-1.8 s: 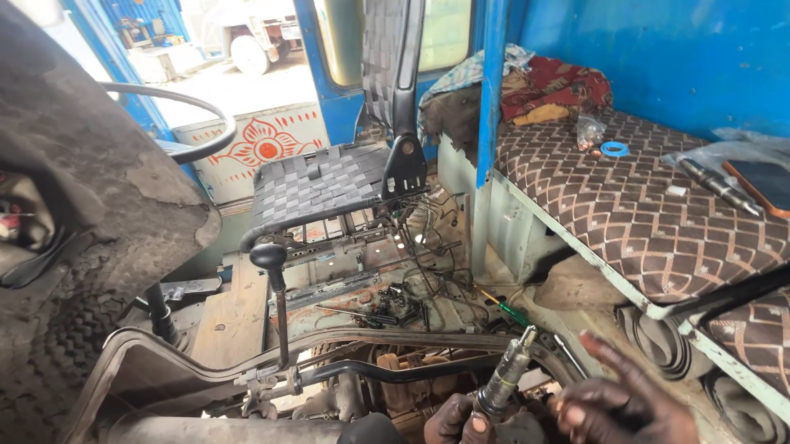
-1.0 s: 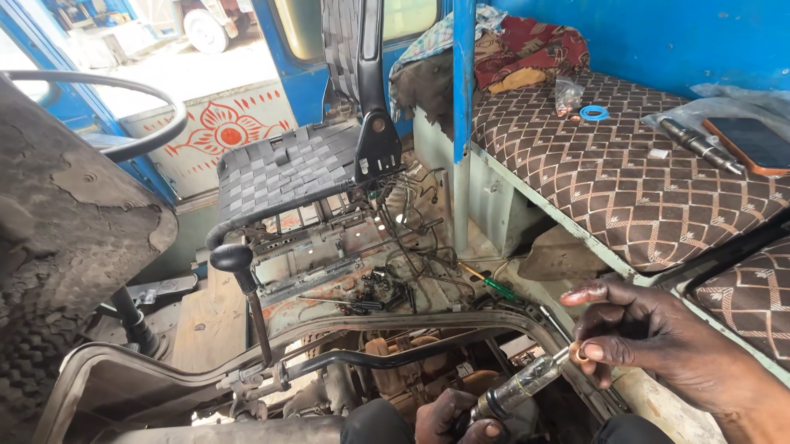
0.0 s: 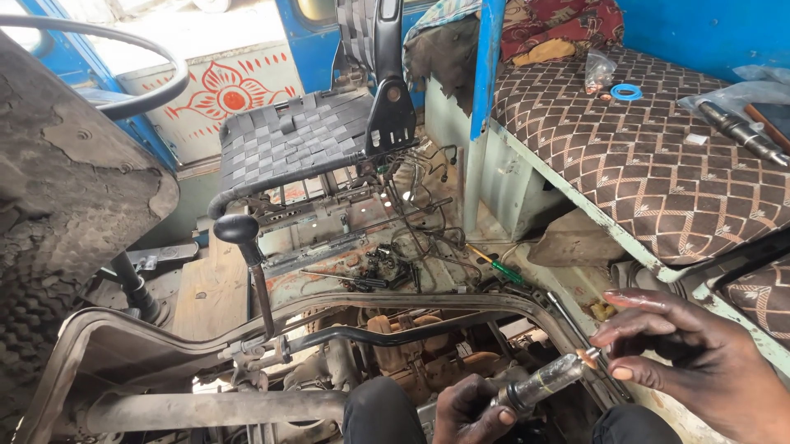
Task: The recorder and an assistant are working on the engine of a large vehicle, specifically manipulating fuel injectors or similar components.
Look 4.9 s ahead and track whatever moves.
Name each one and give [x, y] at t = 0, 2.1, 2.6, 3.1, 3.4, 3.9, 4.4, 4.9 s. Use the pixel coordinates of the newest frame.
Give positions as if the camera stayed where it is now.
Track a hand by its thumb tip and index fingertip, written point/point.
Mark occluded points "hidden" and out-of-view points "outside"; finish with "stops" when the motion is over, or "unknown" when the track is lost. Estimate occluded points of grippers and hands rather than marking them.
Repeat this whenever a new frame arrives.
metal fuel injector: [533, 387] [532, 365] [491, 367] [464, 369] [435, 364] [419, 378] [426, 374] [431, 366]
small copper washer: [589, 359] [555, 329] hidden hidden hidden hidden hidden hidden
left hand: [507, 412]/[498, 407] [515, 396]/[506, 396] unknown
right hand: [622, 367]/[607, 302] [608, 406]/[584, 336] [575, 395]/[557, 339] [627, 233]/[639, 203] [583, 311]/[575, 291] [610, 340]/[619, 317] [607, 344]/[617, 334] [623, 348]/[631, 339]

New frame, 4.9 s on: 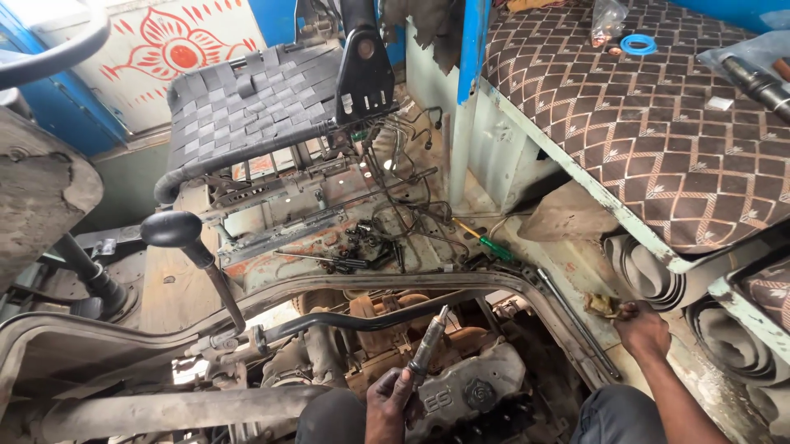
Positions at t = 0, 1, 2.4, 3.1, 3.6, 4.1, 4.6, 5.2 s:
metal fuel injector: [423, 353] [438, 352] [464, 359] [463, 358] [463, 357] [455, 355] [446, 394] [440, 419]
small copper washer: hidden [454, 321] [488, 329] [479, 327] [474, 324] [470, 317] hidden hidden
left hand: [406, 369]/[419, 385] [418, 371]/[430, 383] [442, 382]/[438, 386] [467, 390]/[441, 385] [461, 390]/[453, 385] [461, 388]/[439, 383] [449, 427]/[423, 422] outside/[423, 439]
right hand: [616, 315]/[625, 306] [481, 361]/[473, 328] [484, 378]/[485, 324] [505, 372]/[490, 318] [505, 378]/[465, 329] [500, 391]/[486, 330] [483, 410]/[467, 372] [470, 433]/[434, 376]

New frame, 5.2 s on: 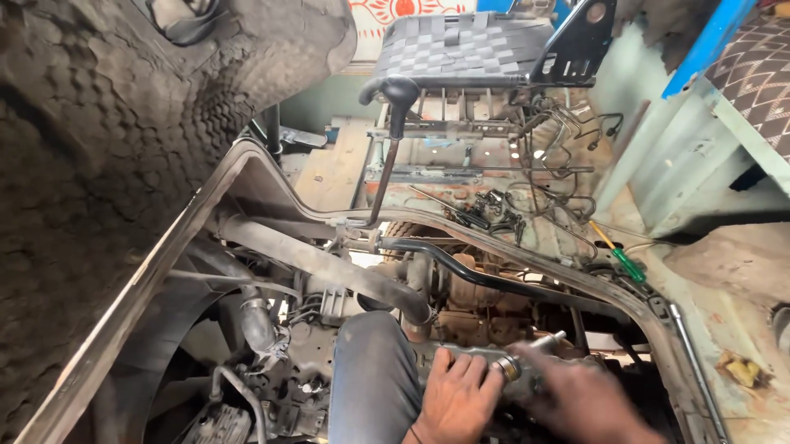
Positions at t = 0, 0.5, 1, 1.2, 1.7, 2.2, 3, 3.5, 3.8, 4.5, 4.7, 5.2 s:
metal fuel injector: [518, 361] [552, 344] [526, 352] [524, 364] [516, 364] [518, 358] [532, 363] [541, 368] [544, 380] [516, 357] [517, 359] [524, 375]
left hand: [496, 383]/[495, 369] [476, 348]/[472, 340] [501, 356]/[507, 370] [494, 358]/[508, 394] [485, 362]/[504, 385] [486, 356]/[501, 401] [499, 396]/[497, 375] [503, 408]/[506, 396] [521, 412]/[498, 387] [509, 385]/[484, 372] [503, 378]/[484, 374] [491, 375]/[502, 401]
right hand: [531, 401]/[518, 335] [515, 375]/[511, 323] [528, 382]/[536, 351] [534, 385]/[550, 353] [535, 375]/[542, 346] [533, 393]/[543, 350] [557, 442]/[531, 386] outside/[535, 389] [565, 423]/[587, 365] [529, 390]/[536, 349] [534, 379]/[532, 335] [546, 394]/[553, 355]

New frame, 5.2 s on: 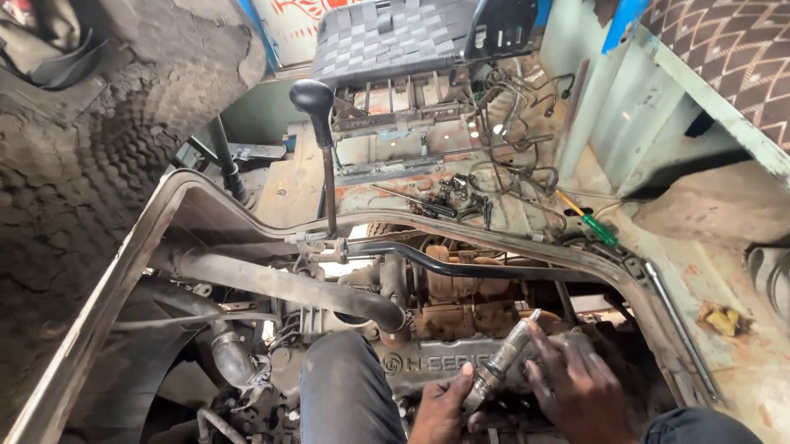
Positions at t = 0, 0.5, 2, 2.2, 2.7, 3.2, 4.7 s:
metal fuel injector: [499, 363] [497, 363] [501, 364] [491, 353] [466, 346] [538, 331] [525, 387]
left hand: [466, 368]/[482, 392] [466, 369]/[483, 395] [461, 374]/[478, 387] [474, 373]/[488, 399] [487, 363]/[496, 377] [552, 344]/[573, 353] [411, 299]/[427, 302]
right hand: [521, 378]/[521, 339] [525, 402]/[510, 366] [514, 400]/[507, 369] [531, 421]/[544, 388] [502, 405]/[543, 359] [587, 352]/[623, 312] [540, 397]/[517, 359]

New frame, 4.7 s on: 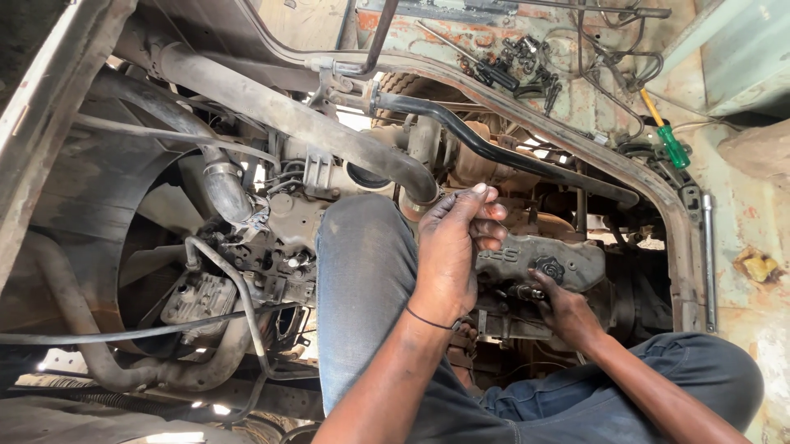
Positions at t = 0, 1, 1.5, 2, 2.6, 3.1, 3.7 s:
metal fuel injector: [530, 294] [523, 310] [520, 304] [511, 300] [507, 302] [511, 300] hidden
left hand: [476, 187]/[494, 196] [480, 190]/[496, 196] [487, 195]/[501, 203] [503, 208]/[515, 218] [505, 206]/[516, 216] [492, 201]/[506, 213] [486, 208]/[496, 219]
right hand: [540, 305]/[533, 268] [527, 312]/[536, 260] [520, 299]/[526, 258] [513, 302]/[521, 261] [521, 304]/[511, 269] [513, 306]/[528, 257] [520, 299]/[529, 251]

